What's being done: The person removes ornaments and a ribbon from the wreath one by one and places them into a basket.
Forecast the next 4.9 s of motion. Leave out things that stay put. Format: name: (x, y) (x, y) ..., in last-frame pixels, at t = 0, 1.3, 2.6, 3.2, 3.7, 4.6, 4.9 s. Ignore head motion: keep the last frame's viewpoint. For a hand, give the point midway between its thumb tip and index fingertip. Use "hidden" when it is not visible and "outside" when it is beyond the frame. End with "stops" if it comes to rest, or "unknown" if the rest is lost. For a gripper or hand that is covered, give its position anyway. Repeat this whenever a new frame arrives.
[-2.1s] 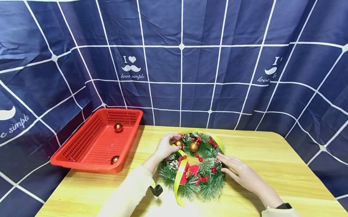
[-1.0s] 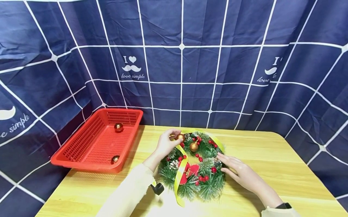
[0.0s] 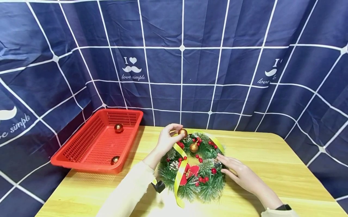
gold ball ornament: (183, 133) (187, 134) (154, 130) (136, 133) (123, 134) (102, 135) (99, 137)
left hand: (188, 131) (192, 130) (157, 127) (140, 131) (125, 132) (104, 132) (102, 134)

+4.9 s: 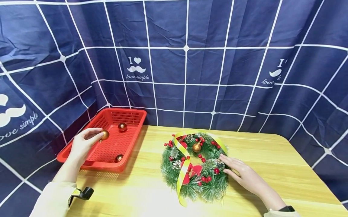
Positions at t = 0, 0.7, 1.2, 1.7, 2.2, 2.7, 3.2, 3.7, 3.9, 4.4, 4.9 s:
gold ball ornament: (103, 135) (100, 139) (100, 161) stops
left hand: (106, 132) (103, 136) (100, 136) (107, 134) (133, 131) (171, 134) (198, 136) (204, 140) (206, 142) (205, 145) (206, 149)

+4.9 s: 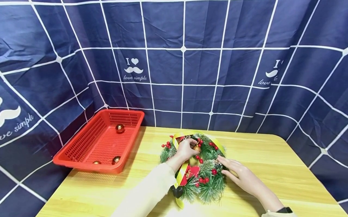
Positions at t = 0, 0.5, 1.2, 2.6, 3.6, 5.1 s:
gold ball ornament: (196, 149) (198, 150) (199, 147) (201, 141) (191, 143) (172, 133)
left hand: (204, 149) (204, 149) (205, 146) (207, 139) (196, 141) (176, 131)

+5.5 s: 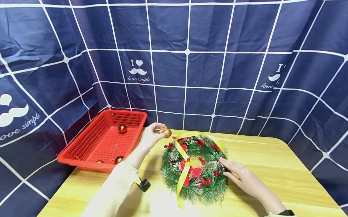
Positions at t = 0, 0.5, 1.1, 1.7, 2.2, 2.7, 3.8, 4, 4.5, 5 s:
gold ball ornament: (167, 133) (155, 134) (137, 134) (123, 133) (117, 140) (126, 150) stops
left hand: (171, 130) (159, 131) (142, 132) (125, 131) (119, 137) (118, 139) (135, 132) (142, 129) (164, 127) (179, 130)

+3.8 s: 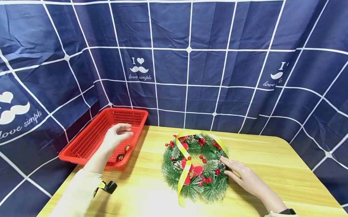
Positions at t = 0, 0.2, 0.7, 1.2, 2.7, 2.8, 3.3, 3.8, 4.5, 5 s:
yellow ribbon: (179, 145) (179, 145) (179, 145) (179, 145) (179, 145) (179, 145) (178, 143) (178, 141) (180, 137) (186, 134)
left hand: (136, 130) (143, 127) (165, 125) (180, 129) (183, 141) (183, 140) (182, 139) (182, 137) (184, 133) (189, 131)

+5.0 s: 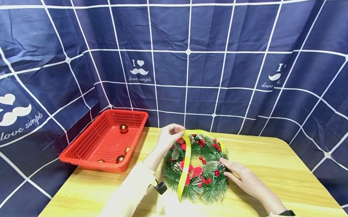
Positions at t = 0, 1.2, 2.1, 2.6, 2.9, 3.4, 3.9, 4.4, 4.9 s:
yellow ribbon: (185, 134) (185, 123) (170, 123) (158, 121) (152, 119) (140, 116) (132, 112) (116, 109) (100, 109)
left hand: (189, 131) (188, 120) (173, 120) (160, 118) (153, 117) (141, 113) (131, 108) (114, 105) (96, 105)

